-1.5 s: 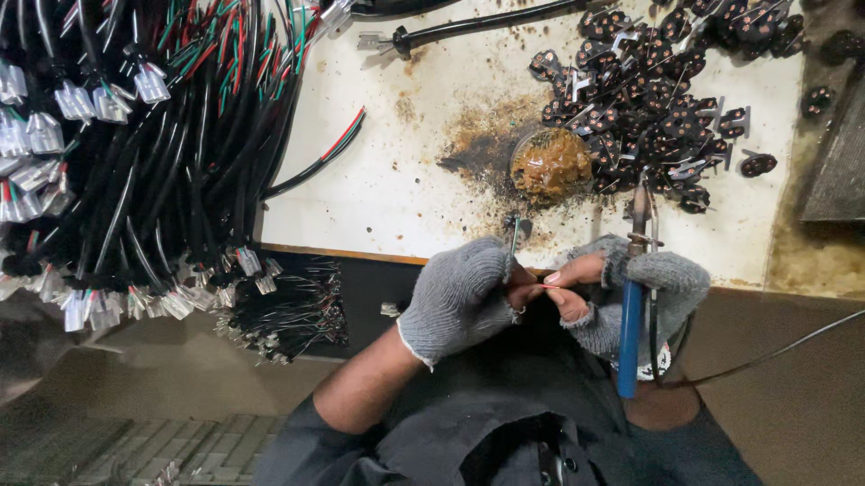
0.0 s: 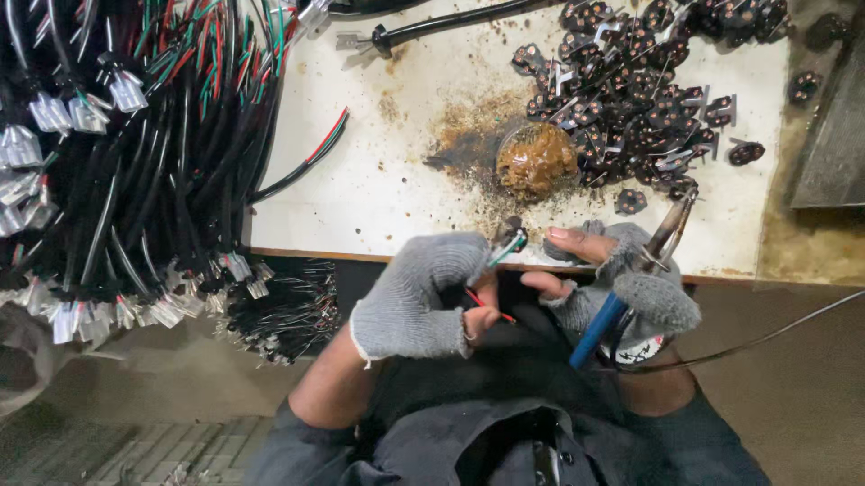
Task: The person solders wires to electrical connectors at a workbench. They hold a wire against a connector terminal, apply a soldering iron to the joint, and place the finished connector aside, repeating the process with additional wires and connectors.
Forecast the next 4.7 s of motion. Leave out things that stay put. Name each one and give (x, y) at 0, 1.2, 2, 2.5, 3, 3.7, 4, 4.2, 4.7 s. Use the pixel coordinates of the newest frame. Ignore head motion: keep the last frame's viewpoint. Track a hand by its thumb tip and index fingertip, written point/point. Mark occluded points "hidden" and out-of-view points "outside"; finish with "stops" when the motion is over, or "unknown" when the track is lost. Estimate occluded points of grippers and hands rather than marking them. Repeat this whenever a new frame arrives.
blue-handled soldering iron: (631, 283) (578, 266) (568, 319) (587, 325) (574, 324) (608, 309) (731, 267) (710, 252) (625, 262)
black cable with coloured wires: (476, 290) (498, 261) (503, 250) stops
round black connector: (630, 201) (630, 201) (630, 201) (630, 201) (630, 201) (630, 201) (630, 201) (629, 218) (559, 241)
left hand: (494, 324)/(475, 310) (510, 265)/(500, 244) (512, 259)/(499, 240) (510, 252)/(500, 240) (515, 256)/(503, 243) (517, 246)/(508, 241) (516, 246)/(508, 242) (518, 251)/(503, 246) (518, 255)/(508, 240)
right hand: (538, 280)/(560, 244) (533, 255)/(524, 226) (554, 316)/(558, 307) (562, 306)/(557, 287) (551, 317)/(555, 310) (570, 295)/(585, 277) (668, 240)/(702, 231) (623, 221)/(659, 212) (566, 249)/(569, 239)

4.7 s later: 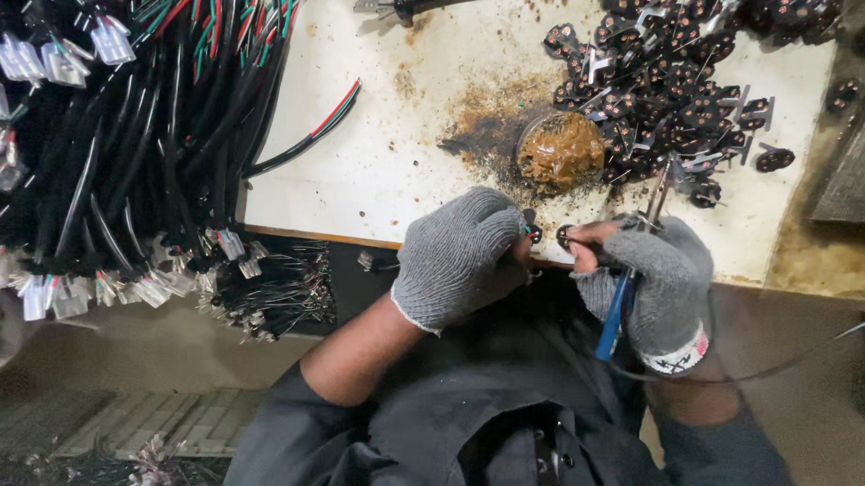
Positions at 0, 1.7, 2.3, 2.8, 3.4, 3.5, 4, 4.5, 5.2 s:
blue-handled soldering iron: (635, 263) (623, 256) (610, 259) (604, 266) (646, 288) (693, 287) (640, 289) (662, 286) (661, 275)
black cable with coloured wires: (514, 243) outside stops
black cable with coloured wires: hidden hidden hidden (230, 150) (455, 272) (517, 299) (519, 279) (501, 269) (511, 275)
round black connector: (568, 238) (568, 233) (546, 225) stops
curved black cable with coloured wires: (307, 142) (307, 142) (238, 91) (343, 133) stops
right hand: (575, 246)/(580, 236) (599, 232)/(604, 219) (570, 239)/(575, 247) (567, 239)/(572, 249) (563, 275)/(601, 261) (574, 278)/(590, 254) (560, 281)/(557, 267) (571, 286)/(585, 281) (566, 278)/(605, 257)

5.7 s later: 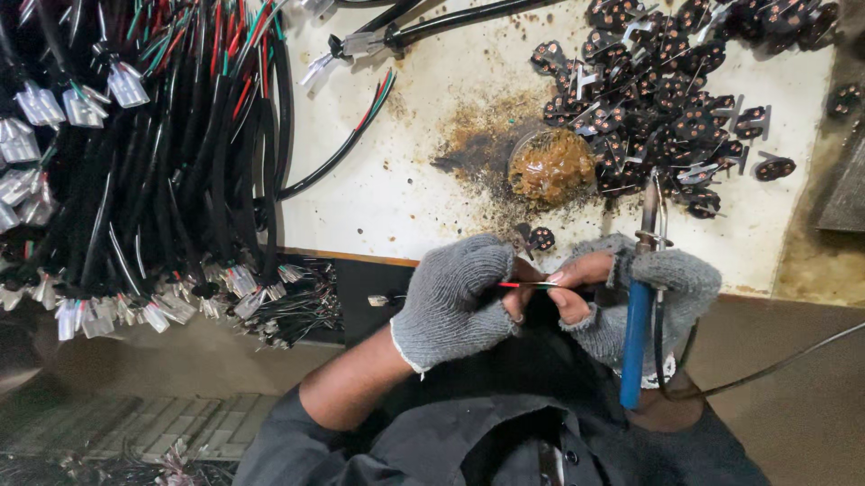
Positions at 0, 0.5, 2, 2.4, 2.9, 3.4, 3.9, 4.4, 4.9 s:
blue-handled soldering iron: (642, 281) (643, 284) (597, 265) (591, 276) (637, 312) (597, 334) (587, 332) stops
black cable with coloured wires: (503, 283) (508, 293) (477, 191) (474, 195) (508, 270) (513, 268) stops
left hand: (525, 302)/(526, 282) (523, 309)/(519, 287) (512, 199)/(488, 197) (512, 204)/(488, 202) (522, 285)/(513, 268) (527, 279)/(508, 256) stops
right hand: (554, 292)/(641, 263) (567, 285)/(595, 266) (571, 264)/(575, 257) (559, 278)/(560, 264) (561, 334)/(582, 270) (567, 325)/(569, 303) (567, 320)/(564, 297) (568, 317)/(565, 296) (566, 321)/(566, 308)

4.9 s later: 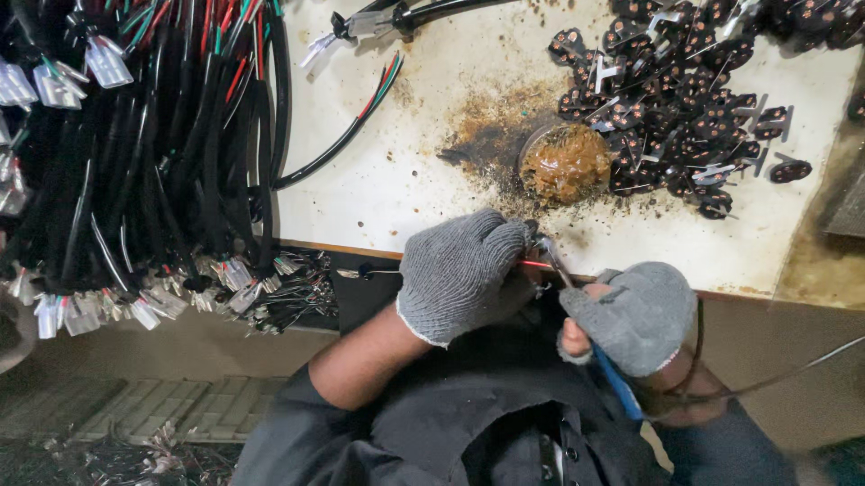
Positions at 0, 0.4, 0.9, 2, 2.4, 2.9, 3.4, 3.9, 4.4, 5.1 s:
blue-handled soldering iron: (587, 328) (591, 328) (604, 330) (624, 270) (611, 264) (616, 281) (626, 279) (628, 292) (637, 338) (653, 277)
black cable with coloured wires: (520, 263) (525, 257) (520, 257) (523, 259) (527, 254) (509, 274) (509, 274) (516, 284) (510, 292) (510, 272)
round black connector: (530, 234) (530, 234) (539, 243) (544, 242) (535, 254) (524, 270) (542, 282) (546, 269) (533, 232) (518, 194)
left hand: (529, 273)/(515, 253) (537, 269)/(517, 249) (530, 265)/(518, 250) (536, 265)/(520, 246) (530, 265)/(518, 245) (509, 289)/(502, 263) (509, 278)/(508, 272) (505, 317)/(493, 298) (517, 308)/(532, 288) (545, 283)/(521, 277)
right hand: (566, 317)/(566, 304) (568, 315)/(563, 295) (567, 313)/(581, 296) (547, 255)/(577, 244) (523, 265)/(603, 250) (535, 282)/(614, 263) (532, 291)/(608, 264) (545, 278)/(563, 277) (550, 323)/(628, 315) (563, 278)/(636, 255)

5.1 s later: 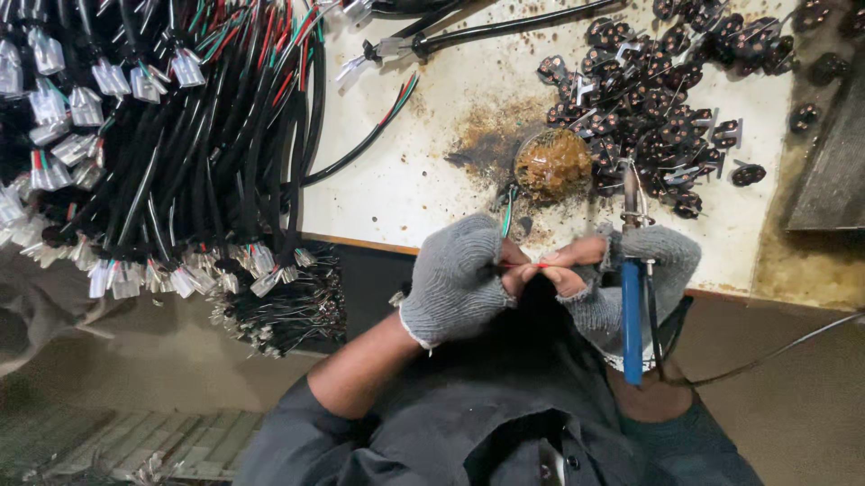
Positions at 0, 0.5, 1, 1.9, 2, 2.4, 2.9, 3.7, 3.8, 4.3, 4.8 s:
blue-handled soldering iron: (631, 266) (624, 266) (646, 260) (642, 258) (643, 260) (642, 262) (638, 287) (592, 279) (583, 276) (599, 273) (590, 261)
black cable with coloured wires: (504, 263) (510, 264) (468, 140) (475, 143) (475, 144) (472, 146) (504, 306) (482, 251) (479, 257) (486, 246) (500, 243)
round black connector: (511, 193) (515, 190) (475, 73) (490, 79) (490, 80) (488, 83) (566, 267) (523, 239) (525, 242) (529, 230) (527, 230)
left hand: (535, 272)/(514, 266) (531, 275)/(517, 267) (500, 157)/(485, 153) (510, 156)/(491, 152) (510, 156)/(492, 153) (508, 158)/(490, 157) (529, 337)/(519, 331) (502, 267)/(492, 254) (501, 275)/(488, 261) (508, 259)/(496, 250) (514, 252)/(502, 242)
right hand: (552, 270)/(616, 246) (544, 270)/(596, 251) (572, 243)/(643, 239) (571, 240)/(635, 235) (571, 242)/(632, 235) (568, 244)/(624, 239) (545, 276)/(570, 253) (532, 256)/(550, 250) (533, 254)/(544, 253) (544, 247)/(559, 232) (532, 250)/(555, 235)

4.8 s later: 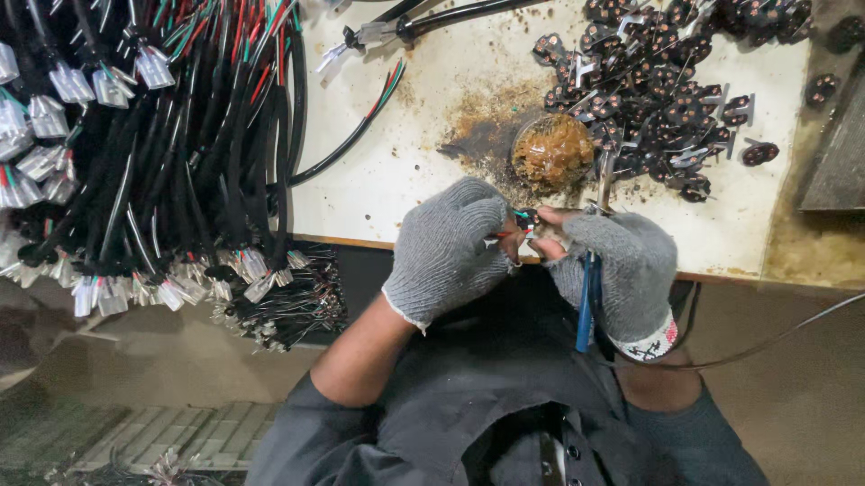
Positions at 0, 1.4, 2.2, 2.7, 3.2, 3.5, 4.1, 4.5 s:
blue-handled soldering iron: (595, 250) (590, 310) (580, 312) (585, 311) (585, 311) (595, 312) (587, 311) (599, 305)
right hand: (535, 240)/(558, 224) (558, 292)/(565, 274) (560, 300)/(556, 275) (560, 295)/(558, 275) (561, 298)/(561, 276) (562, 302)/(572, 281) (558, 299)/(562, 276) (566, 289)/(581, 276)

